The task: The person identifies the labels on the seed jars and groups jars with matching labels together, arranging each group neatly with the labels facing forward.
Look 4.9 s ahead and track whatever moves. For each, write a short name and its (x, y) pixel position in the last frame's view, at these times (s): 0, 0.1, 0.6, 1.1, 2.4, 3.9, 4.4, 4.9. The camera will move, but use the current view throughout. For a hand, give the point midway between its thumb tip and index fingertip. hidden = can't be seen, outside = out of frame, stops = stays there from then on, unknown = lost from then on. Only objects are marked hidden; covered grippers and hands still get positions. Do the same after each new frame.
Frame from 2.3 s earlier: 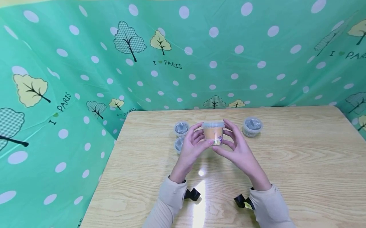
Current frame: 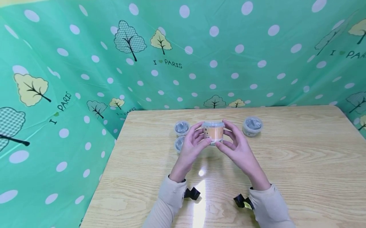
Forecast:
seed jar with orange label: (213, 133) (213, 132) (214, 133) (215, 133) (213, 132) (205, 123) (204, 126) (205, 127)
left hand: (206, 131) (205, 131) (206, 132) (206, 132) (202, 127) (197, 121) (197, 123) (198, 124)
right hand: (218, 132) (219, 131) (218, 132) (220, 132) (219, 129) (210, 120) (209, 124) (210, 125)

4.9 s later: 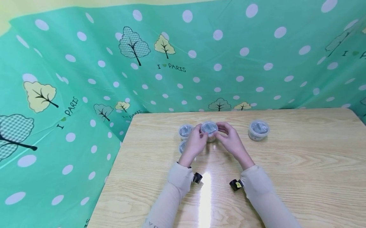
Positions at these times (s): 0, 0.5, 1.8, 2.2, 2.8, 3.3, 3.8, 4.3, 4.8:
left hand: (202, 128) (203, 129) (210, 126) (218, 125) (230, 126) (240, 127) (242, 126) (247, 128) (244, 129)
right hand: (214, 129) (214, 130) (218, 128) (226, 127) (245, 127) (255, 130) (257, 130) (257, 130) (253, 131)

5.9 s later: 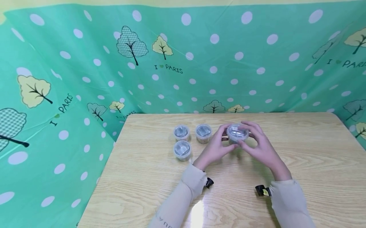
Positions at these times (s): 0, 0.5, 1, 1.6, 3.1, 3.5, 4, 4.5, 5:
seed jar with teal label: (237, 135) (233, 135) (231, 137) (226, 140) (221, 141) stops
left hand: (234, 135) (229, 135) (227, 136) (221, 140) (214, 141) stops
right hand: (237, 135) (237, 133) (234, 133) (230, 136) (225, 136) stops

